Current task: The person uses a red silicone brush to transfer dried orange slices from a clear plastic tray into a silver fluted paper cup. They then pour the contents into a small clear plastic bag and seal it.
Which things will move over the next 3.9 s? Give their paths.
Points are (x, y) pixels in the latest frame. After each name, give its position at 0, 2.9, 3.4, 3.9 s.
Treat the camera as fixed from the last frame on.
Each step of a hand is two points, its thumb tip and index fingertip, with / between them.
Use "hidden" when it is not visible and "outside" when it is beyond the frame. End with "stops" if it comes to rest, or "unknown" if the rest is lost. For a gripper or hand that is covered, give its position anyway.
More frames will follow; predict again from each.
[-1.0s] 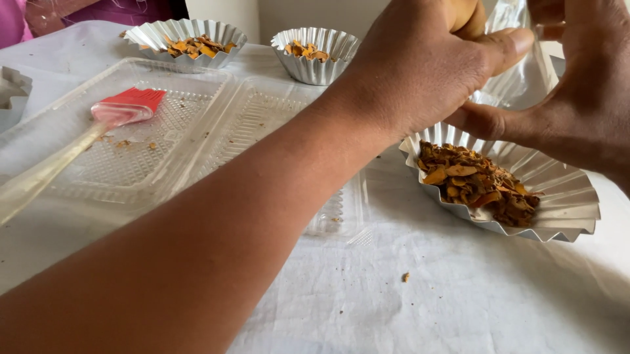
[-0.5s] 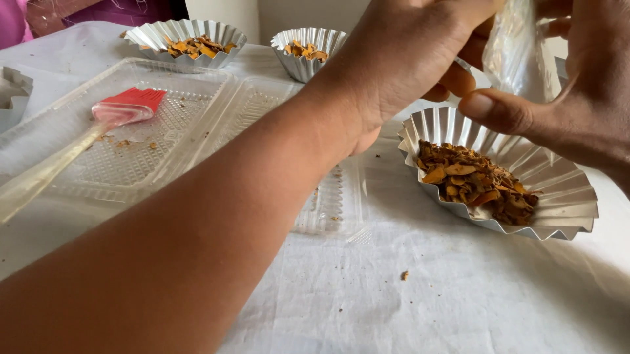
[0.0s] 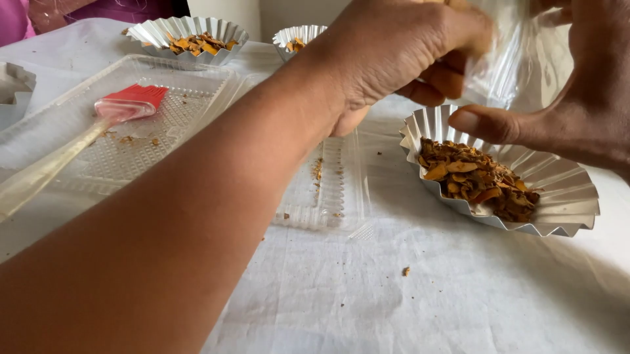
small clear plastic bag: (507, 54) (554, 61) (539, 71) (512, 89)
silver fluted cup: (500, 172) (500, 172) (465, 156) (443, 166)
left hand: (476, 59)/(442, 50) (498, 15)/(498, 36) (466, 213)/(426, 184) (458, 130)/(426, 126)
right hand: (460, 120)/outside (528, 48)/(523, 53) unknown

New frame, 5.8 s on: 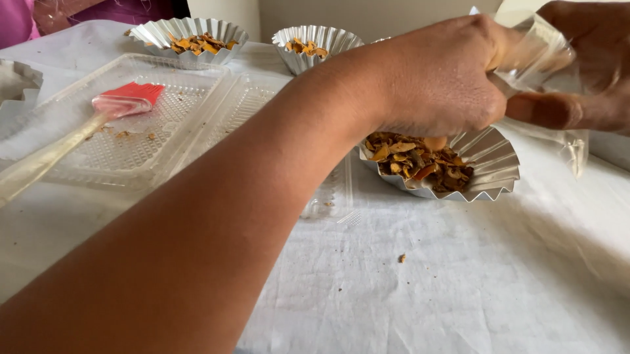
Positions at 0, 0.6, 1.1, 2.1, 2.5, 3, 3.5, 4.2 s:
small clear plastic bag: (541, 79) (528, 106) (530, 108) (514, 114) (509, 107) (520, 96) (522, 104) (515, 110)
dried orange slices: (421, 161) (421, 161) (443, 164) (423, 161) (423, 161) (423, 161) (447, 169) (442, 170)
left hand: (503, 97)/(578, 65) (393, 136)/(401, 113) (396, 152)/(400, 154) (466, 131)/(450, 105) (478, 53)/(435, 83) (538, 37)/(440, 78) (409, 162)/(404, 150) (417, 164)/(427, 164)
right hand: (522, 123)/(496, 46) (532, 133)/(509, 83) (532, 135)/(503, 82) (506, 150)/(481, 81) (499, 145)/(485, 86) (511, 126)/(491, 79) (515, 131)/(499, 86) (510, 140)/(485, 78)

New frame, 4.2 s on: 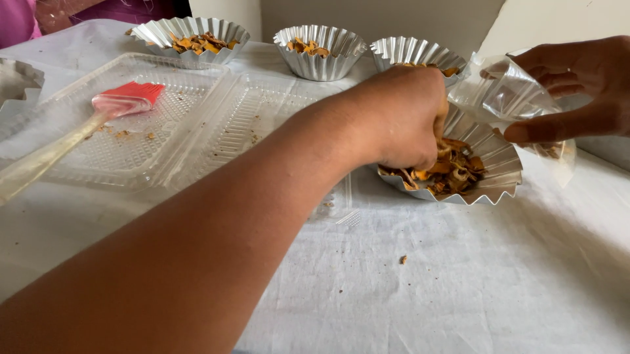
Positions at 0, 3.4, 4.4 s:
small clear plastic bag: (517, 108) (515, 96) (520, 90)
dried orange slices: (443, 167) (466, 79) (430, 167)
left hand: (419, 162)/(428, 161) (457, 106)/(427, 91) (493, 56)/(468, 76)
right hand: (512, 138)/(486, 76) (512, 139)/(491, 68) (509, 125)/(502, 70)

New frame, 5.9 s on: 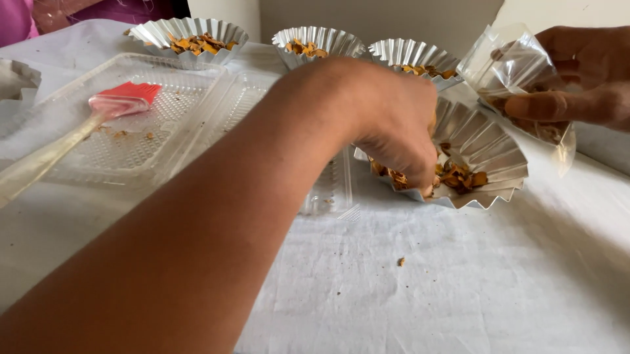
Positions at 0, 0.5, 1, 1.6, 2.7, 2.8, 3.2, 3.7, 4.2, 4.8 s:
small clear plastic bag: (519, 87) (513, 94) (511, 102) (512, 101) (503, 84) (506, 82) (498, 70) (512, 72) (514, 79) (494, 97)
dried orange slices: (438, 175) (444, 178) (452, 85) (433, 176) (433, 176) (433, 176) (433, 176) (433, 176) (421, 182) (403, 183)
left hand: (418, 187)/(393, 168) (412, 163)/(420, 159) (459, 75)/(444, 64) (459, 40)/(456, 52) (547, 56)/(505, 147) (548, 54)/(472, 113) (546, 93)/(490, 143) (480, 67)/(476, 64) (429, 153)/(428, 172) (401, 178)/(414, 171)
right hand: (515, 107)/(503, 61) (508, 119)/(494, 83) (498, 139)/(480, 78) (494, 131)/(480, 84) (494, 129)/(476, 84) (494, 126)/(484, 91) (499, 129)/(479, 67) (504, 103)/(501, 70) (506, 102)/(503, 64) (494, 128)/(469, 89)

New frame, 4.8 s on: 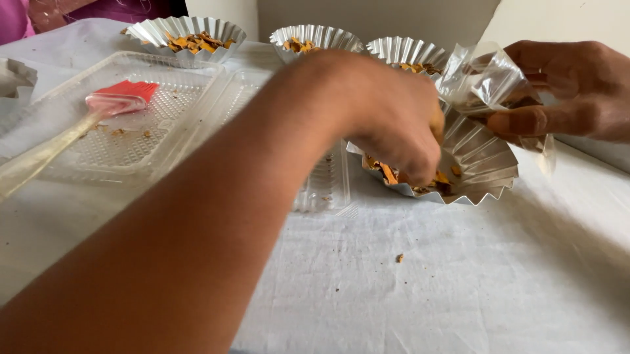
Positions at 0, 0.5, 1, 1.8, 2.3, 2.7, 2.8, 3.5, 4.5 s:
small clear plastic bag: (497, 93) (497, 88) (502, 97) (509, 105) (510, 88) (506, 90) (518, 90) (498, 91) (494, 88)
dried orange slices: (408, 177) (413, 175) (422, 180) (482, 81) (507, 112) (510, 129) (515, 119) (506, 116) (502, 112)
left hand: (405, 174)/(417, 167) (451, 171)/(417, 147) (418, 149)/(428, 138) (463, 44)/(459, 55) (468, 50)/(433, 62) (577, 48)/(453, 93) (546, 48)/(441, 88) (386, 162)/(415, 138) (404, 164)/(397, 161)
right hand: (497, 125)/(472, 85) (499, 121)/(478, 87) (500, 128)/(477, 90) (491, 131)/(467, 87) (498, 117)/(487, 90) (500, 117)/(483, 75) (498, 111)/(481, 68) (486, 114)/(473, 95) (485, 114)/(471, 95)

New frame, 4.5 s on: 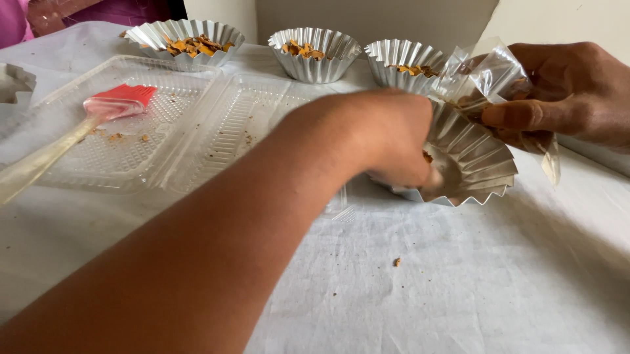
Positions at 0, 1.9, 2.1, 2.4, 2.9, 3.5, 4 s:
left hand: (405, 168)/(398, 164) (422, 70)/(444, 74) (414, 150)/(420, 160) (386, 130)/(393, 122) (370, 139)/(372, 159) (402, 165)/(426, 172) (431, 102)/(432, 105)
right hand: (487, 117)/(472, 98) (502, 119)/(474, 76) (504, 116)/(482, 69) (501, 119)/(482, 80) (498, 118)/(480, 73) (503, 119)/(477, 72) (498, 115)/(514, 106)

